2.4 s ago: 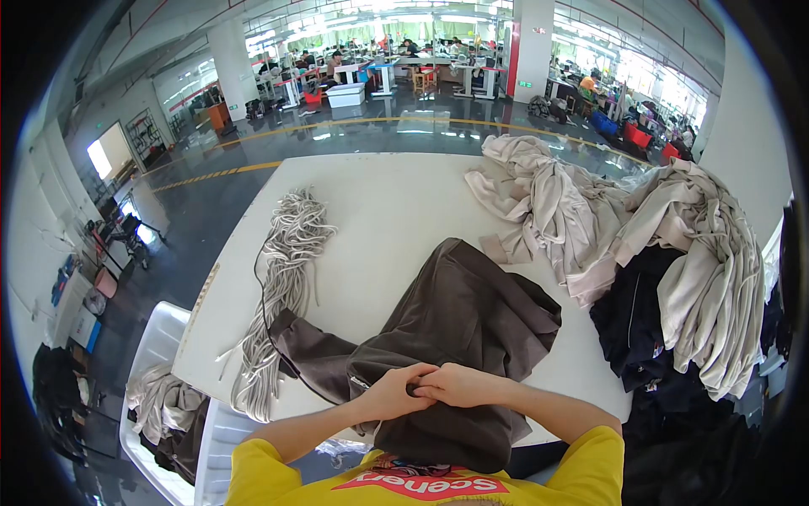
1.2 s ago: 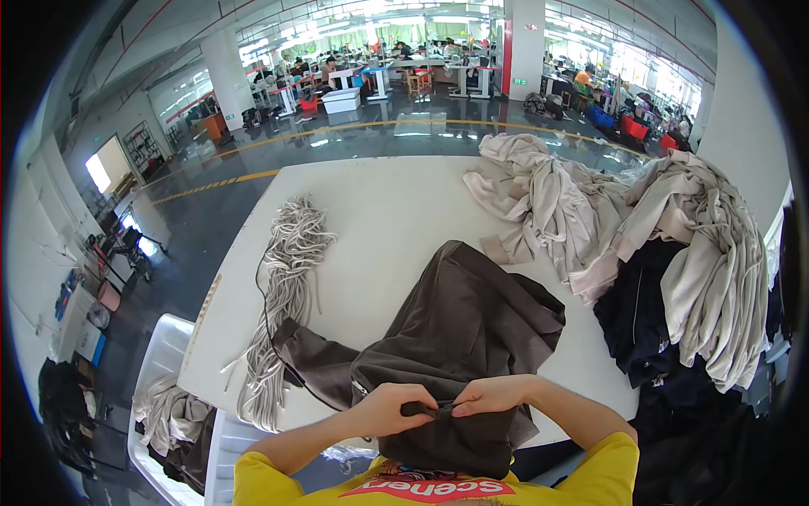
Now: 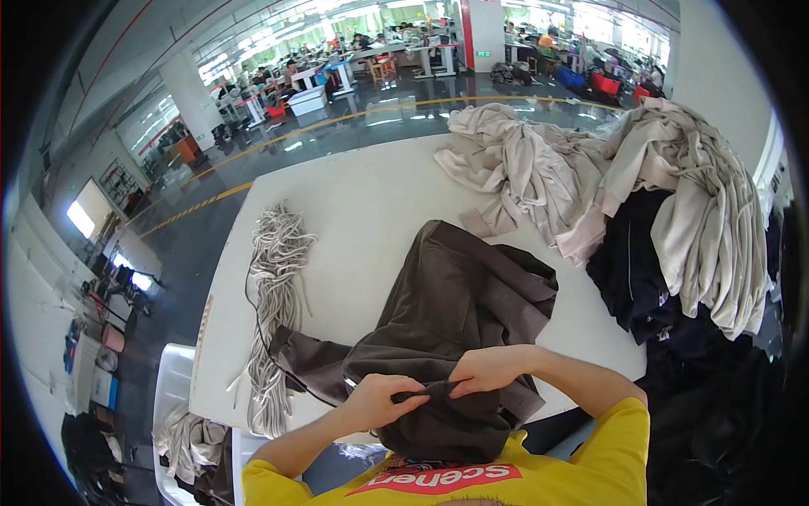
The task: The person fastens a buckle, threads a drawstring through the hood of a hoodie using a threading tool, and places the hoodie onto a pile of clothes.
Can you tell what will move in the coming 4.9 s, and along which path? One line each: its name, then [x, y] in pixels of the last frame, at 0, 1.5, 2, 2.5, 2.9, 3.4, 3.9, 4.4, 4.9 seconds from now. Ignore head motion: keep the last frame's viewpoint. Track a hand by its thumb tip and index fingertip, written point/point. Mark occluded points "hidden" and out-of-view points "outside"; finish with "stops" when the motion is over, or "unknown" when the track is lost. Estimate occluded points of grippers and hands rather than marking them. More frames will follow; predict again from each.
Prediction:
white threading tool: [350, 382] hidden [405, 358] [416, 365] [412, 373] [410, 363] [407, 355] [406, 353] [406, 376]
left hand: [424, 403]/[423, 391] [395, 400]/[375, 389] [394, 334]/[393, 336] [426, 359]/[422, 344] [419, 371]/[418, 357] [412, 365]/[409, 358] [410, 350]/[406, 346] [407, 345]/[403, 340] [404, 339]/[398, 333]
right hand: [452, 398]/[462, 390] [439, 389]/[444, 376] [469, 353]/[477, 348] [472, 359]/[481, 361] [468, 365]/[481, 365] [459, 363]/[470, 364] [461, 354]/[471, 355] [456, 342]/[469, 343] [450, 346]/[464, 346]

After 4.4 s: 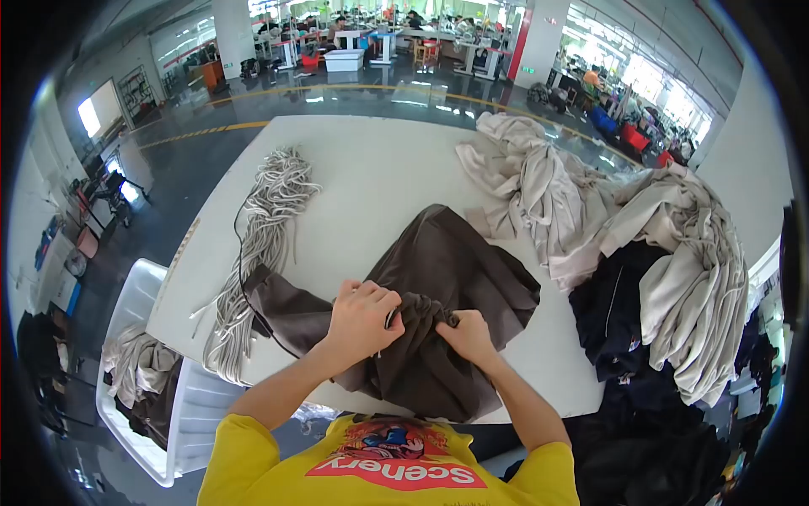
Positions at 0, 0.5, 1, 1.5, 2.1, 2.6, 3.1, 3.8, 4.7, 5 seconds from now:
dark brown hoodie: [430, 307] [418, 313] [397, 312] [386, 327] [376, 325] [415, 333] [378, 353] [385, 373] [428, 386] [438, 383]
white threading tool: [389, 321] [382, 345] [374, 346] hidden hidden hidden hidden hidden hidden hidden
left hand: [394, 313]/[393, 306] [392, 307]/[389, 299] [375, 309]/[372, 302] [381, 296]/[379, 288] [350, 288]/[344, 279] [360, 304]/[348, 289] [273, 328]/[283, 282] [395, 346]/[409, 321] [419, 359]/[424, 350] [407, 367]/[405, 355]
right hand: [439, 324]/[450, 329] [431, 327]/[443, 331] [418, 318]/[437, 324] [417, 305]/[442, 320] [473, 281]/[507, 305] [545, 278]/[570, 285] [617, 282]/[667, 282] [439, 338]/[479, 333] [403, 379]/[408, 334] [454, 387]/[457, 384]

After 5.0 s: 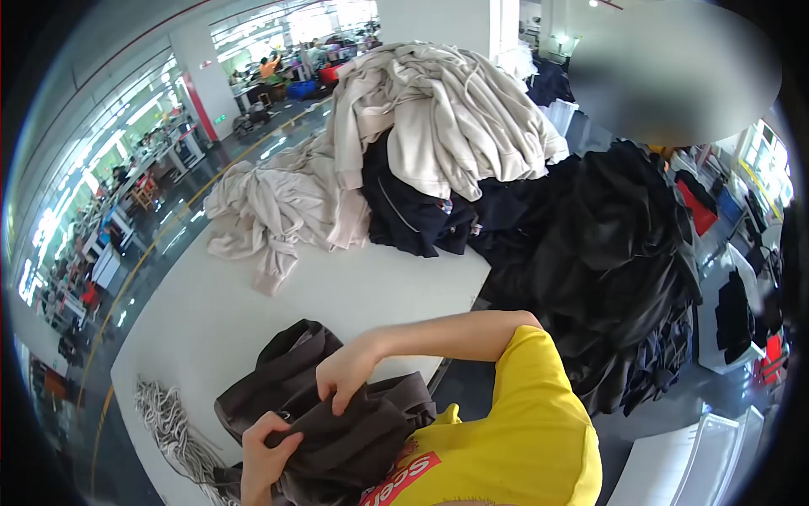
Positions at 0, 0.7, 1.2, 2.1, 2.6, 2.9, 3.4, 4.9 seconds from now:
dark brown hoodie: [329, 424] [326, 410] [318, 417] [325, 414] [321, 417] [319, 415] [297, 437] [294, 427]
left hand: [300, 439]/[290, 434] [304, 430]/[288, 415] [266, 438]/[262, 429] [266, 422]/[264, 429] [253, 421]/[242, 430] [252, 451]/[234, 465] [156, 470]/[170, 491] [277, 449]/[264, 440]
right hand: [335, 416]/[341, 408] [296, 427]/[301, 422] [308, 404]/[314, 389] [285, 437]/[286, 428] [277, 431]/[277, 418] [284, 417]/[283, 405] [299, 441]/[301, 422] [277, 430]/[292, 413]

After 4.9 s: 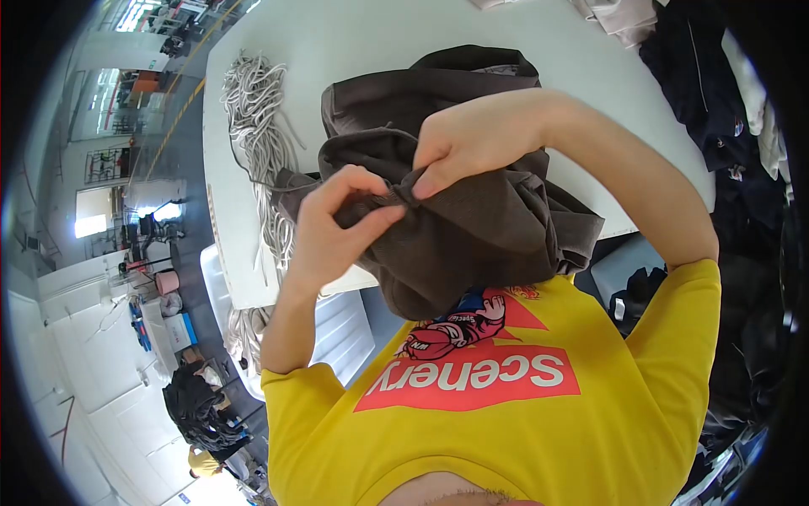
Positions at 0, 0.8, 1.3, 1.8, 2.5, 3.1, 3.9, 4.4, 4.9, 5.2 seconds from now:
dark brown hoodie: [449, 202] [433, 206] [440, 200] [449, 199] [449, 197] [448, 196] [420, 187] [399, 197] [428, 189] [414, 191]
white threading tool: hidden hidden hidden hidden hidden [425, 128] hidden hidden [511, 175] [501, 160]
dark brown drawstring: [253, 181] [253, 181] [253, 181] [253, 181] [253, 181] [253, 181] [277, 190] [295, 179] [283, 161] [321, 144]
left hand: [394, 216]/[383, 193] [356, 245]/[369, 220] [375, 220]/[367, 209] [390, 223]/[373, 204] [392, 217]/[377, 205] [407, 172]/[393, 147] [403, 192]/[376, 180] [305, 247]/[275, 261] [255, 228]/[257, 234] [392, 206]/[388, 183]
right hand: [422, 196]/[461, 178] [416, 207]/[448, 189] [383, 199]/[434, 178] [391, 208]/[436, 195] [384, 205]/[419, 205] [370, 116]/[370, 154] [464, 168]/[461, 163] [514, 160]/[515, 151] [536, 175]/[539, 168] [523, 162]/[523, 153]

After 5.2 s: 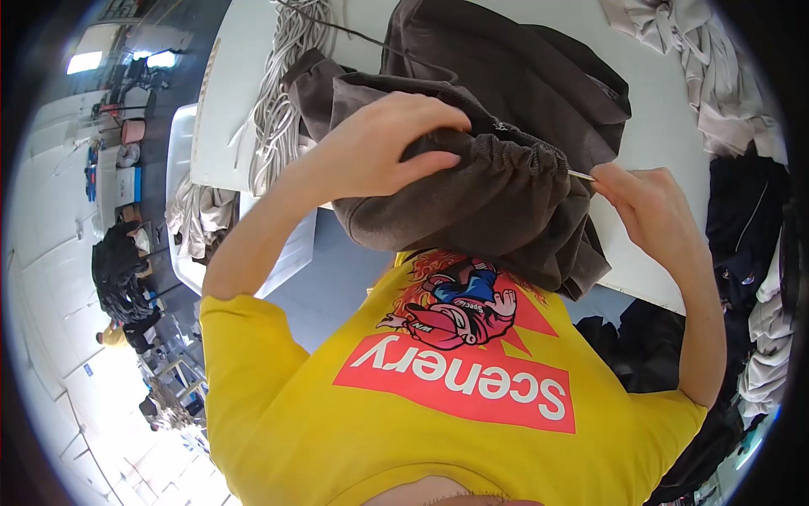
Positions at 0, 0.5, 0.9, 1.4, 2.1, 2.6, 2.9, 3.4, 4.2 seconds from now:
dark brown hoodie: [487, 152] [484, 143] [462, 146] [470, 142] [475, 141] [481, 148] [498, 150] stops
white threading tool: [583, 176] [577, 172] [581, 183] [585, 175] [582, 177] [578, 168] [578, 182] [553, 173] hidden
left hand: [453, 152]/[462, 126] [396, 148]/[375, 134] [315, 127]/[303, 137] [297, 144]/[290, 151] [396, 140]/[384, 149] [435, 134]/[439, 130] [466, 157]/[471, 156] [471, 162]/[471, 155] [468, 166]/[480, 147]
right hand: [601, 192]/[608, 186] [592, 187]/[600, 181] [598, 195]/[601, 189] [608, 187]/[613, 183] [606, 191]/[610, 187] [604, 185]/[608, 181] [606, 196]/[613, 193] [581, 188]/[579, 175] [538, 175]/[538, 162]

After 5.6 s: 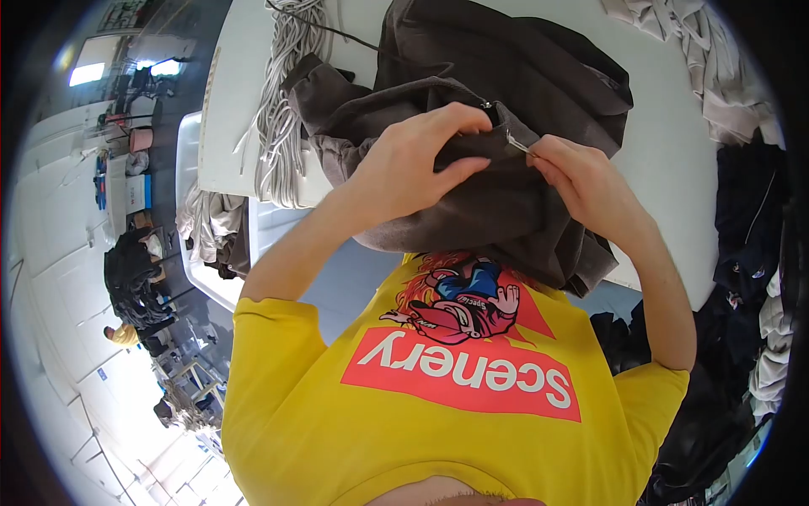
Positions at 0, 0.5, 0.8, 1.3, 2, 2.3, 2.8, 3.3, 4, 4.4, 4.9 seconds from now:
white threading tool: [520, 145] [503, 143] [500, 136] [498, 161] [500, 181] [491, 187] [490, 184] [495, 191] [515, 169] [682, 145] [676, 193]
dark brown drawstring: [356, 40] [374, 36] [382, 34] [386, 36] [385, 36] [383, 36] [384, 36] [383, 37] [373, 33] [368, 32] [360, 36]
left hand: [480, 167]/[485, 128] [479, 157]/[484, 136] [474, 149]/[475, 136] [471, 163]/[475, 152] [479, 177]/[488, 159] [468, 183]/[473, 175] [476, 177]/[476, 172] [476, 180]/[478, 164] [459, 172]/[454, 162] [451, 154]/[441, 157] [441, 176]/[426, 175]
right hand: [542, 166]/[537, 157] [507, 156]/[502, 124] [503, 150]/[507, 128] [495, 174]/[513, 160] [490, 192]/[512, 180] [483, 199]/[509, 183] [481, 195]/[506, 181] [482, 201]/[508, 183] [549, 184]/[550, 180] [699, 171]/[694, 171] [621, 142]/[621, 126]

